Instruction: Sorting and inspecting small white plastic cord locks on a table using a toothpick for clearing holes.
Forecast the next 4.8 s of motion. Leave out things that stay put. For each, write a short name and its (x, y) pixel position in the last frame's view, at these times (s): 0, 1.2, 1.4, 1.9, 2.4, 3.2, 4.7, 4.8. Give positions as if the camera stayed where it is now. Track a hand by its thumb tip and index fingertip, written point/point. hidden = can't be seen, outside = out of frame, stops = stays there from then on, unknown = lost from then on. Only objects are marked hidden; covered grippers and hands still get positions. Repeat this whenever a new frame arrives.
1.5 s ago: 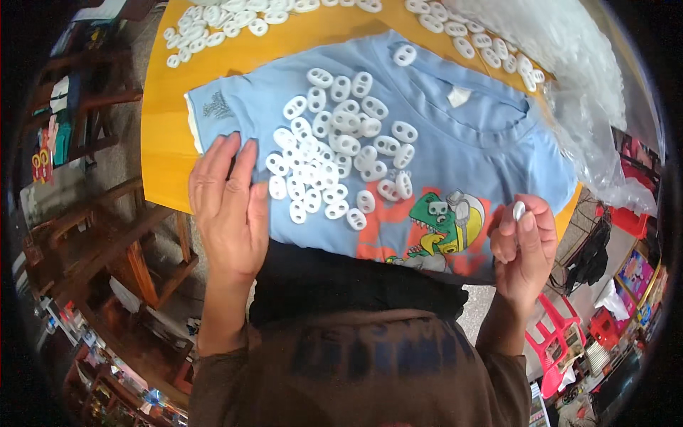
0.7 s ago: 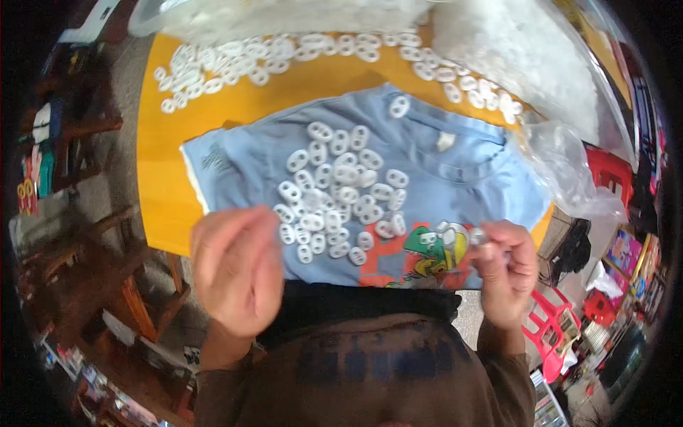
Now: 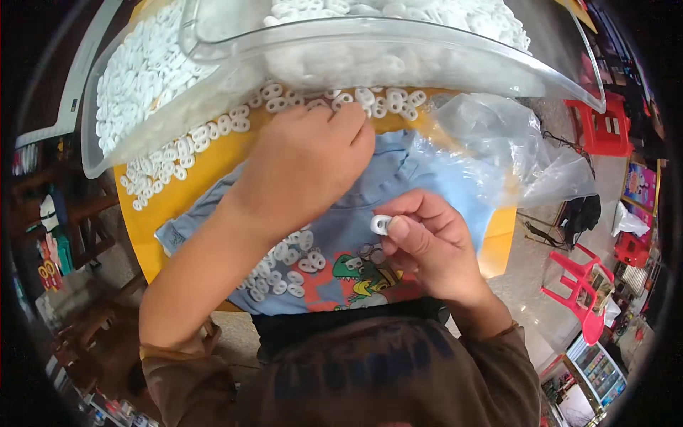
white oval cord lock shell: (381, 224) (402, 220) (400, 221) (405, 220) (408, 221) (403, 238) (392, 251) (393, 252)
wooden toothpick: hidden hidden (309, 112) (380, 237) (395, 233) (392, 249) (385, 255) (385, 257)
left hand: (347, 152)/(357, 131) (317, 158)/(331, 143) (277, 147)/(301, 126) (358, 247)/(376, 232) (358, 249)/(381, 235) (367, 257)/(379, 248) (377, 262)/(377, 257) (378, 262)/(378, 256)
right hand: (397, 224)/(379, 215) (419, 218)/(400, 207) (417, 219)/(399, 207) (426, 212)/(401, 210) (429, 215)/(403, 209) (424, 238)/(404, 220) (410, 238)/(393, 241) (408, 241)/(394, 243)

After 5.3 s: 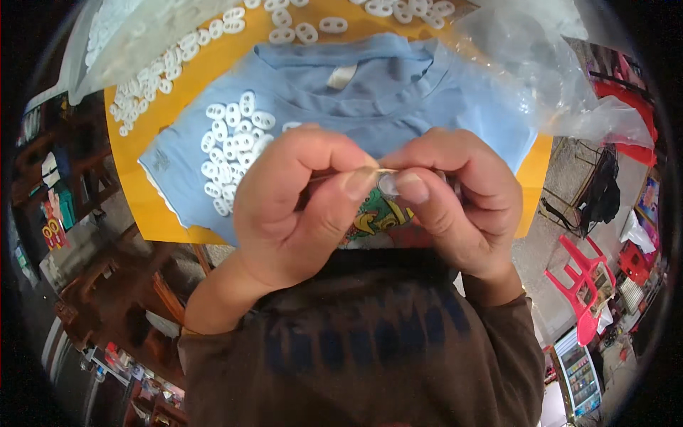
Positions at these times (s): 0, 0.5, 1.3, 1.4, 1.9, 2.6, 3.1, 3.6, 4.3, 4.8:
white oval cord lock shell: (390, 185) (408, 215) (426, 236) (423, 238) (416, 227) (427, 226) (419, 230) hidden hidden hidden
wooden toothpick: (378, 171) (377, 128) (357, 136) stops
white cord lock plunger: (357, 190) (357, 190) hidden hidden hidden hidden hidden (364, 220) (361, 230) (367, 228)
handful of white cord lock plungers: hidden hidden hidden hidden hidden hidden (464, 219) (445, 242) stops
left hand: (361, 174)/(357, 163) (353, 136)/(361, 122) (397, 215)/(409, 196) (397, 218)/(406, 204) (350, 190)/(355, 184) (342, 208)/(357, 185) (334, 195)/(344, 181) (357, 234)/(360, 196) (356, 247)/(357, 218) (359, 241)/(364, 219)
right hand: (404, 185)/(401, 167) (415, 203)/(406, 194) (442, 216)/(426, 161) (436, 213)/(421, 163) (429, 209)/(411, 189) (433, 211)/(429, 204) (425, 219)/(418, 212) (395, 251)/(395, 238) (390, 246)/(389, 235) (393, 244)/(393, 239)

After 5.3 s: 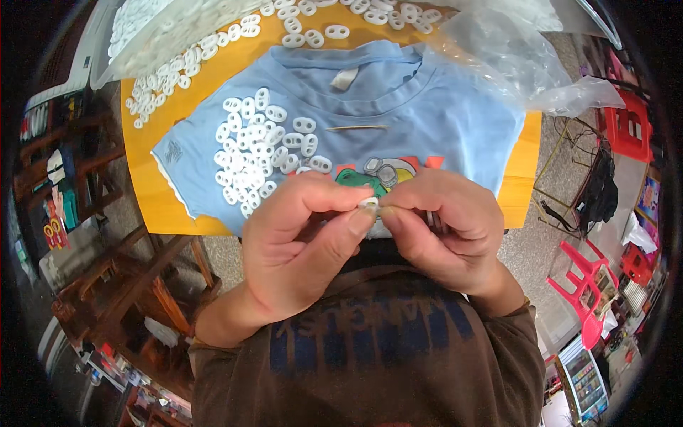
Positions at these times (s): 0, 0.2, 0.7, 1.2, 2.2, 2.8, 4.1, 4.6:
white oval cord lock shell: hidden hidden hidden hidden (396, 192) (378, 206) (390, 196) (384, 199)
white cord lock plunger: (369, 206) (370, 203) (371, 210) (363, 203) (348, 193) (346, 202) (363, 212) (365, 205)
small metal spring: (379, 209) (378, 207) (379, 214) (379, 205) (359, 189) (357, 200) (373, 204) hidden
handful of white cord lock plungers: (434, 221) (434, 219) (434, 224) (432, 218) (440, 206) (445, 217) (447, 215) hidden
left hand: (361, 217)/(362, 195) (360, 212)/(364, 189) (358, 217)/(364, 195) (355, 208)/(357, 188) (328, 191)/(340, 182) (329, 200)/(336, 181) (357, 219)/(352, 197) (359, 213)/(354, 194)
right hand: (390, 216)/(393, 208) (392, 215)/(393, 208) (394, 219)/(394, 214) (385, 213)/(384, 202) (408, 208)/(397, 171) (408, 225)/(394, 207) (401, 223)/(394, 174) (391, 220)/(393, 189)

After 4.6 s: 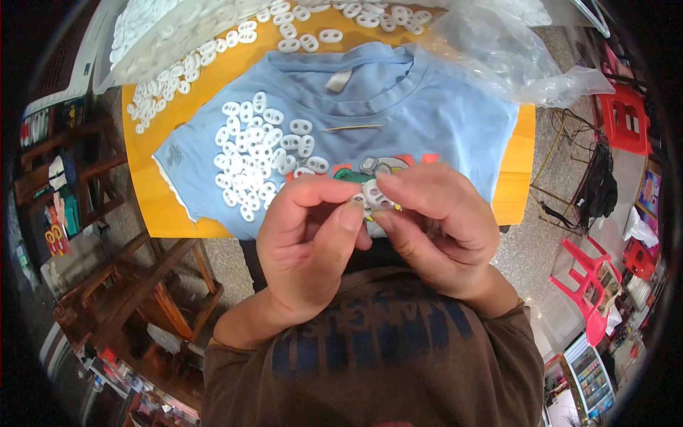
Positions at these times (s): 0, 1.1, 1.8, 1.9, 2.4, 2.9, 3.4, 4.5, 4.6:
white oval cord lock shell: (378, 195) (382, 209) (391, 219) (394, 222) (398, 226) (386, 232) (383, 224) (363, 275) (362, 286)
white cord lock plunger: (360, 202) (378, 223) (386, 236) (387, 238) (392, 239) (383, 239) (379, 234) (364, 286) (364, 296)
handful of white cord lock plungers: hidden (440, 215) (424, 227) hidden hidden hidden hidden hidden hidden
left hand: (354, 211)/(348, 191) (369, 235)/(371, 188) (376, 250)/(368, 199) (377, 254)/(370, 205) (380, 255)/(380, 212) (377, 254)/(373, 222) (371, 245)/(366, 211) (351, 283)/(347, 257) (350, 294)/(347, 270)
right hand: (386, 217)/(386, 185) (402, 222)/(385, 192) (391, 254)/(382, 202) (398, 257)/(384, 201) (393, 264)/(385, 209) (394, 245)/(379, 216) (388, 234)/(364, 210) (388, 276)/(359, 262) (390, 288)/(360, 271)

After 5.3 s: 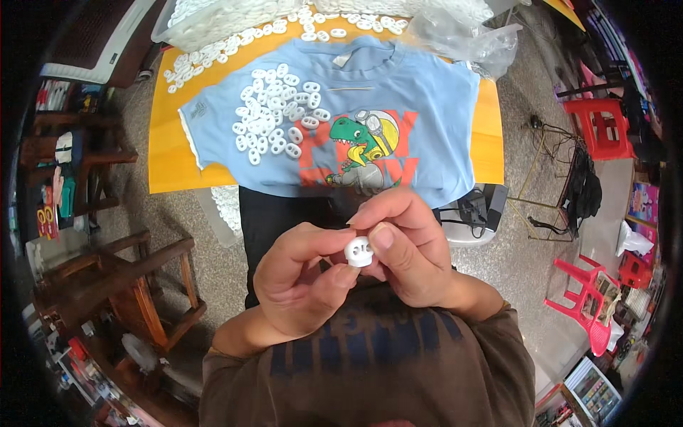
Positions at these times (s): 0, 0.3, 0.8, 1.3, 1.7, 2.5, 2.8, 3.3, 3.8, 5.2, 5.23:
white oval cord lock shell: (359, 251) (356, 238) (230, 191) hidden hidden hidden hidden hidden hidden hidden hidden
handful of white cord lock plungers: hidden hidden (349, 175) (299, 156) (330, 156) (334, 153) (342, 154) hidden hidden (306, 95) (306, 94)
white cord lock plunger: hidden hidden hidden (280, 159) (299, 154) (303, 163) (312, 164) (338, 140) (313, 124) (277, 111) (276, 109)
left hand: (350, 270)/(342, 234) (357, 247)/(350, 226) (231, 201)/(224, 186) (185, 232)/(180, 228) (196, 206)/(191, 187) (301, 170)/(299, 157) (304, 166)/(307, 153) (203, 129)/(199, 121) (197, 129)/(195, 122) (257, 136)/(260, 116) (261, 136)/(264, 115)
right hand: (385, 238)/(356, 221) (375, 227)/(360, 209) (345, 139)/(334, 138) (306, 114)/(272, 128) (331, 123)/(296, 125) (315, 156)/(306, 163) (314, 161)/(312, 164) (339, 129)/(343, 138) (312, 113)/(320, 126) (284, 99)/(284, 108) (283, 98)/(284, 107)

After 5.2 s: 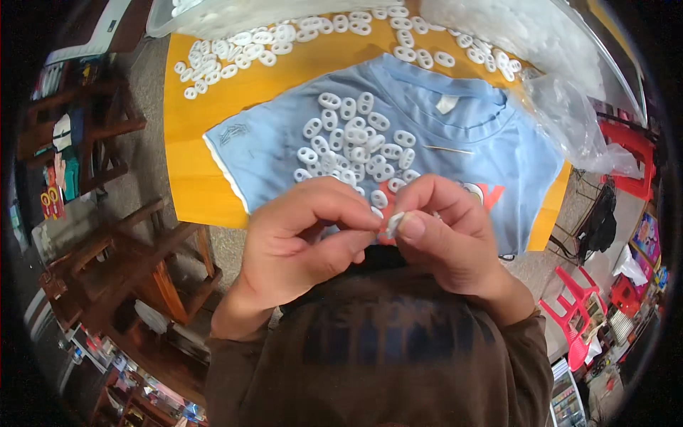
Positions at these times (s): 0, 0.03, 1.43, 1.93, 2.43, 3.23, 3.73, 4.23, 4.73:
handful of white cord lock plungers: (437, 218) (438, 219) (435, 250) (456, 248) (458, 253) (456, 267) (471, 254) (470, 260) (475, 255)
white cord lock plunger: (394, 224) (395, 226) (405, 259) (424, 252) (423, 259) (418, 268) (435, 255) (434, 256) (443, 248)
small metal spring: (380, 231) (382, 232) (394, 270) (409, 256) (410, 264) (409, 274) (418, 262) (420, 260) (432, 252)
left hand: (356, 234)/(365, 215) (363, 239)/(372, 220) (385, 278)/(391, 266) (393, 262)/(405, 246) (400, 266)/(397, 241) (398, 278)/(402, 260) (410, 274)/(416, 248) (410, 261)/(414, 255) (424, 256)/(427, 247)
right hand: (409, 218)/(400, 214) (411, 221)/(402, 217) (415, 258)/(409, 257) (434, 253)/(423, 248) (435, 261)/(424, 254) (426, 271)/(424, 266) (450, 255)/(438, 256) (445, 262)/(436, 256) (453, 255)/(442, 249)

